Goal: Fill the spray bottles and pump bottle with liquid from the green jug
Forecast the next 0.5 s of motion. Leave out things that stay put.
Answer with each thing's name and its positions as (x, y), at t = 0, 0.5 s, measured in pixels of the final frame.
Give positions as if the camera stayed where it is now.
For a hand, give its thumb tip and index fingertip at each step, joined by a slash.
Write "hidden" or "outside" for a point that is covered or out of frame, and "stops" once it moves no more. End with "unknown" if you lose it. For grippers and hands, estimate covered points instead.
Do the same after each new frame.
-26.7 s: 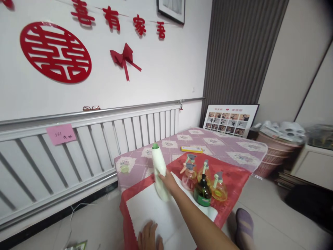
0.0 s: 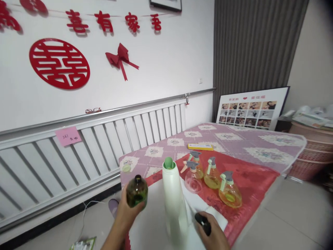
dark green bottle: (137, 192) (145, 230)
black pump head with tube: (202, 222) (228, 220)
left hand: (142, 198)/(130, 181) (147, 249)/(135, 214)
right hand: (198, 221)/(198, 214) (223, 220)/(225, 214)

